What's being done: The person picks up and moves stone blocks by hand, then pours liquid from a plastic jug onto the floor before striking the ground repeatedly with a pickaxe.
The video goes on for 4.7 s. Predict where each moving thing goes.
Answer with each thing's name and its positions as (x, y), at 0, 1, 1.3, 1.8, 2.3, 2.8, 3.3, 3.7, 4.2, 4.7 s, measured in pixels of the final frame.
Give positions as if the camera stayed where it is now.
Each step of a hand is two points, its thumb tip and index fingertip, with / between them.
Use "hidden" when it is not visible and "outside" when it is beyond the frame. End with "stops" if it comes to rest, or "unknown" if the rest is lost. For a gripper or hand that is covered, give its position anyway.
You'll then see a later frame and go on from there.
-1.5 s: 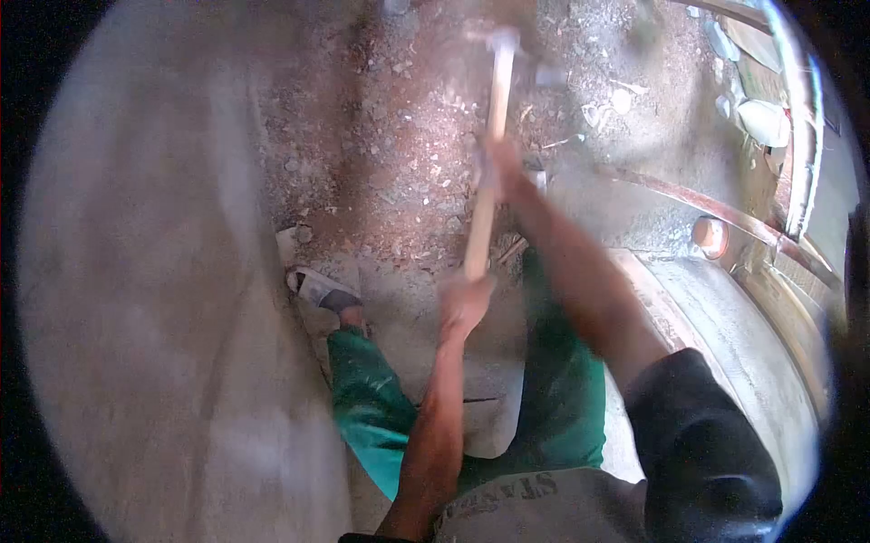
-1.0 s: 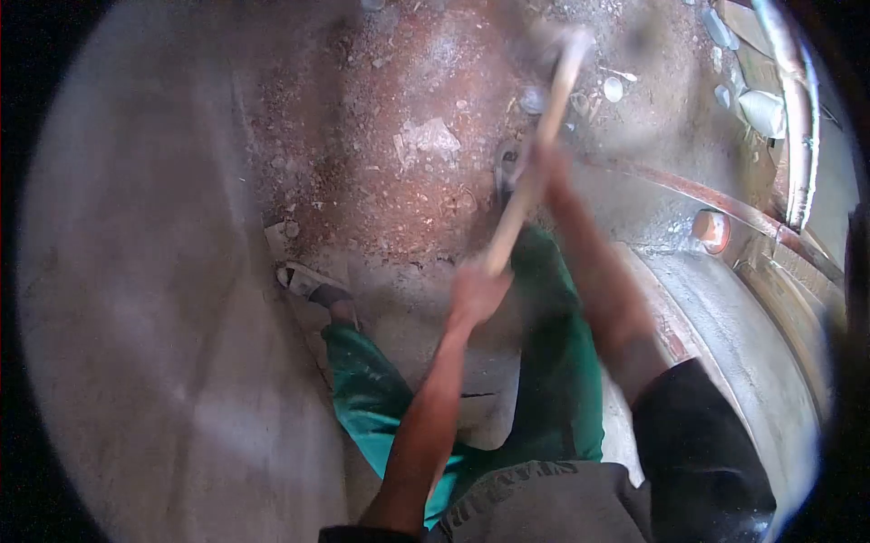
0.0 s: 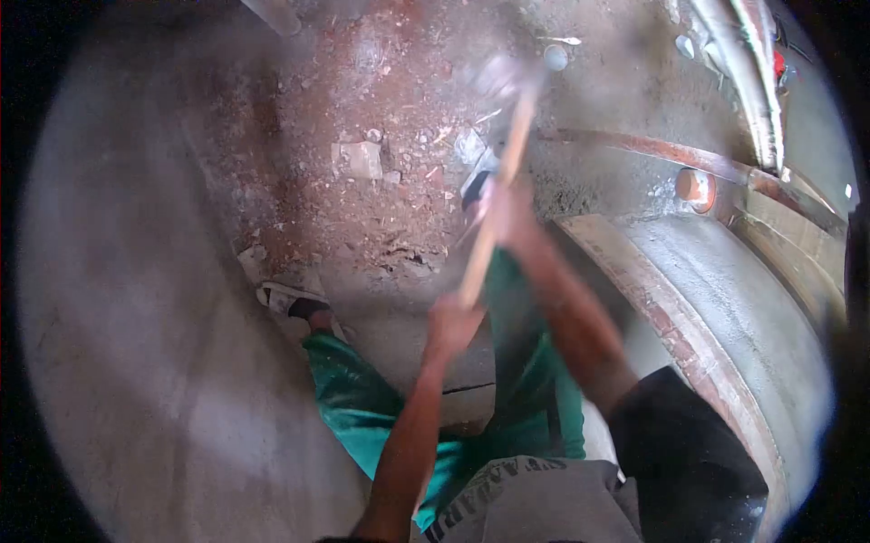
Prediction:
wooden-handled pickaxe: (511, 163) (461, 185) (500, 177) (437, 251) (289, 169) (261, 169) (215, 118) (206, 102) (209, 97) (207, 109)
left hand: (480, 308)/(468, 305) (440, 324)/(428, 321) (458, 311)/(450, 306) (438, 394)/(429, 394) (362, 319)/(365, 324) (322, 296)/(317, 300) (266, 193)/(262, 195) (253, 166)/(257, 172) (247, 174)/(250, 181) (254, 200)/(252, 203)
right hand: (491, 182)/(489, 187) (447, 213)/(445, 218) (482, 197)/(477, 204) (424, 292)/(423, 300) (307, 224)/(315, 228) (254, 235)/(260, 233) (204, 141)/(210, 134) (191, 132)/(199, 125) (203, 119)/(211, 117) (187, 151)/(195, 144)

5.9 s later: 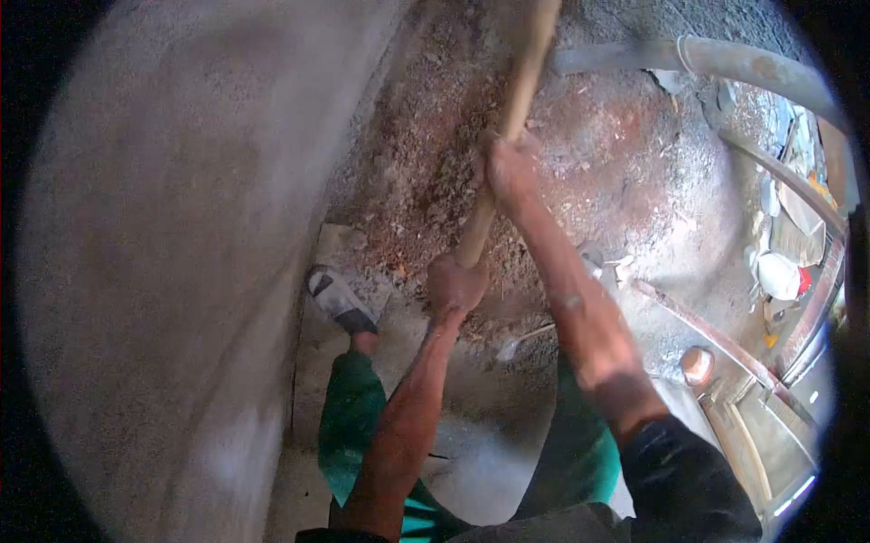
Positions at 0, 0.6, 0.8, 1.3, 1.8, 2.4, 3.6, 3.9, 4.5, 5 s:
wooden-handled pickaxe: (519, 98) (510, 54) (533, 146) (491, 83) (536, 109) (441, 113) (509, 143) (468, 192) (430, 210) (450, 241)
left hand: (483, 254)/(465, 257) (524, 195)/(510, 199) (556, 294)/(545, 294) (416, 224)/(399, 219) (413, 227)/(407, 229) (424, 246)/(413, 254) (462, 297)/(448, 300) (441, 356)/(432, 354) (424, 372)/(414, 375) (431, 406)/(418, 408)
right hand: (489, 124)/(494, 132) (506, 59)/(504, 74) (522, 184)/(526, 190) (439, 110)/(442, 120) (460, 133)/(457, 140) (442, 123)/(440, 131) (472, 171)/(471, 182) (447, 215)/(447, 223) (411, 243)/(415, 251) (424, 280)/(419, 296)

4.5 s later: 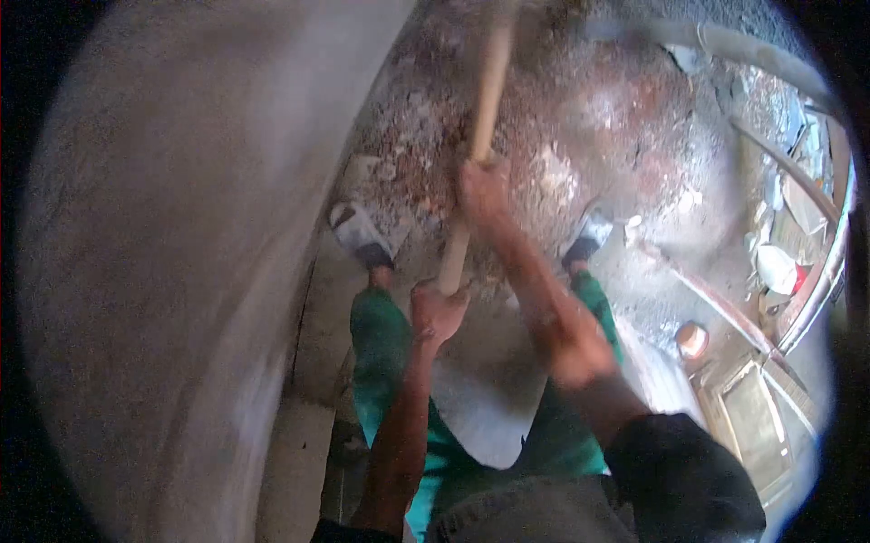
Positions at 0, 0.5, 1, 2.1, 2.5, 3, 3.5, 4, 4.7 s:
wooden-handled pickaxe: (483, 133) (496, 163) (514, 114) (545, 43) (514, 34) (511, 22) (509, 88) (508, 53) (523, 43)
left hand: (463, 285)/(451, 291) (465, 323)/(450, 327) (473, 256)/(460, 263) (473, 157)/(457, 157) (471, 146)/(461, 153) (468, 116)/(458, 122) (497, 227)/(484, 228) (481, 184)/(466, 195) (493, 164)/(481, 174)
right hand: (465, 159)/(466, 167) (472, 194)/(466, 210) (487, 129)/(486, 140) (499, 62)/(505, 65) (487, 39)/(489, 48) (490, 20)/(488, 31) (488, 126)/(496, 126) (487, 62)/(491, 76) (503, 48)/(502, 65)

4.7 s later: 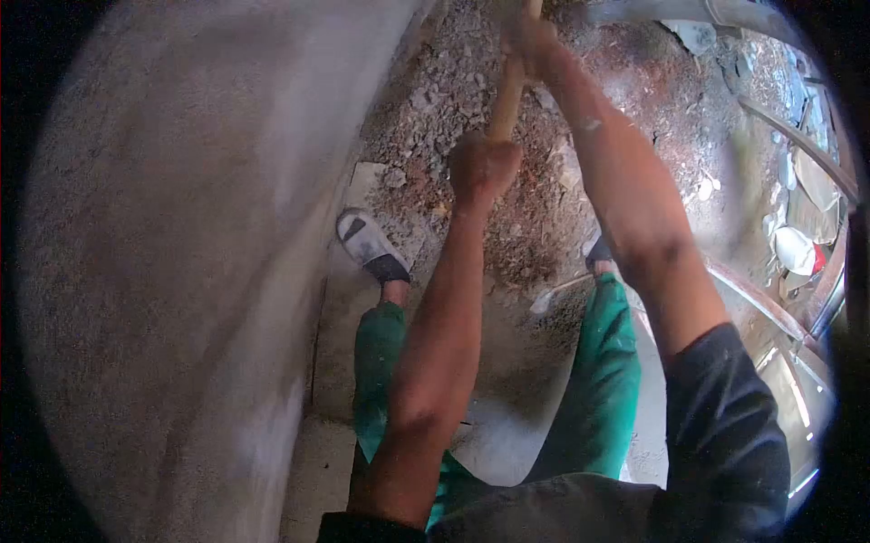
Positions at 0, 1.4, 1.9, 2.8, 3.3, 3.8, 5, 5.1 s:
wooden-handled pickaxe: (527, 24) (518, 225) (538, 213) (555, 213) (541, 211) (503, 224) (532, 184) (540, 170)
small gray stone: hidden (457, 189) (452, 181) (499, 241) (806, 147) hidden hidden hidden
left hand: (509, 157)/(496, 169) (584, 361)/(572, 372) (461, 192)/(429, 190) (463, 243)/(452, 246) (799, 140)/(769, 115) (544, 340)/(531, 319) (562, 350)/(548, 357) (564, 339)/(545, 343)
right hand: (507, 34)/(507, 53) (510, 252)/(516, 265) (539, 244)/(545, 251) (558, 248)/(563, 257) (549, 254)/(545, 267) (499, 250)/(503, 249) (526, 208)/(535, 203) (530, 203)/(537, 203)

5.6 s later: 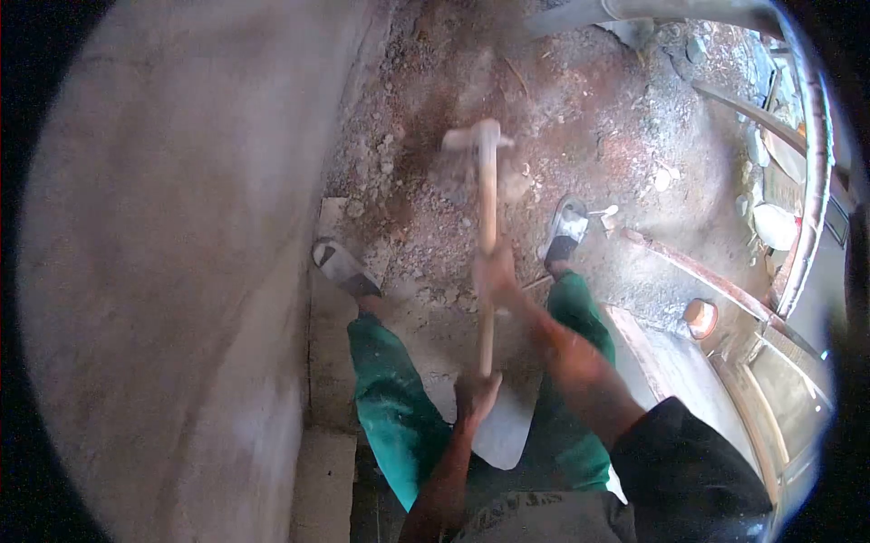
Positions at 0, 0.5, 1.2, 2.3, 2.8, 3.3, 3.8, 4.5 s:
wooden-handled pickaxe: (487, 231) (568, 125) (475, 216) (519, 277) (626, 217) (558, 315) (524, 243) (410, 266)
left hand: (499, 372)/(487, 377) (529, 236)/(513, 240) (488, 365)/(478, 372) (497, 401)/(486, 405) (588, 324)/(573, 320) (530, 435)/(520, 435) (520, 383)/(514, 391) (462, 380)/(458, 384)
right hand: (475, 250)/(479, 255) (554, 118)/(547, 132) (459, 237)/(462, 245) (505, 297)/(507, 297) (610, 214)/(607, 222) (538, 331)/(540, 339) (502, 254)/(503, 264) (411, 277)/(411, 285)

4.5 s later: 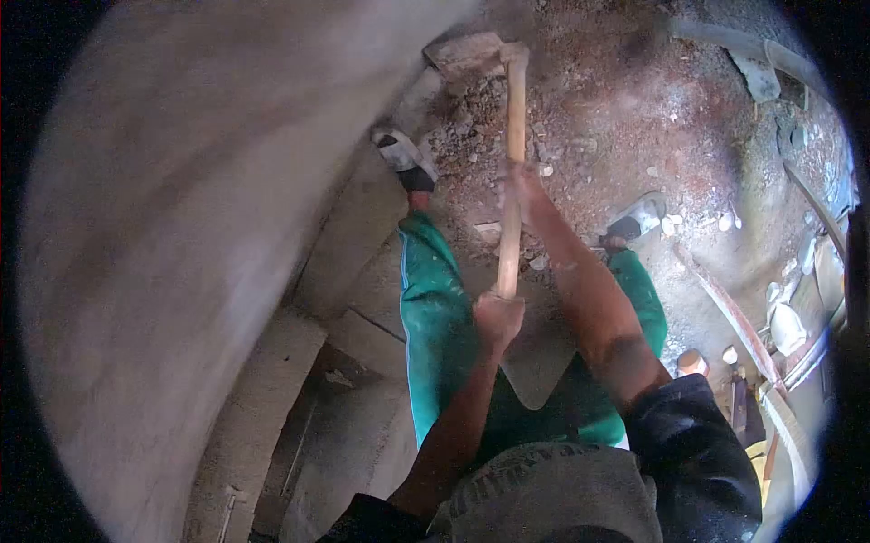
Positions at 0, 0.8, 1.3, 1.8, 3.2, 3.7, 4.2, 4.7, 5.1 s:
wooden-handled pickaxe: (515, 152) (487, 177) (545, 222) (565, 258) (597, 266) (567, 267) (524, 324) (501, 275) (519, 319)
left hand: (513, 296)/(505, 299) (518, 299)/(505, 302) (562, 360)/(555, 358) (536, 380)/(527, 370) (607, 331)/(596, 330) (531, 354)/(522, 345) (487, 408)/(478, 403) (475, 355)/(466, 347) (461, 389)/(454, 380)
right hand: (511, 163)/(503, 173) (480, 202)/(476, 205) (540, 245)/(540, 248) (553, 268)/(549, 274) (597, 265)/(588, 274) (558, 250)/(558, 255) (500, 338)/(501, 340) (485, 282)/(491, 283) (501, 327)/(499, 330)

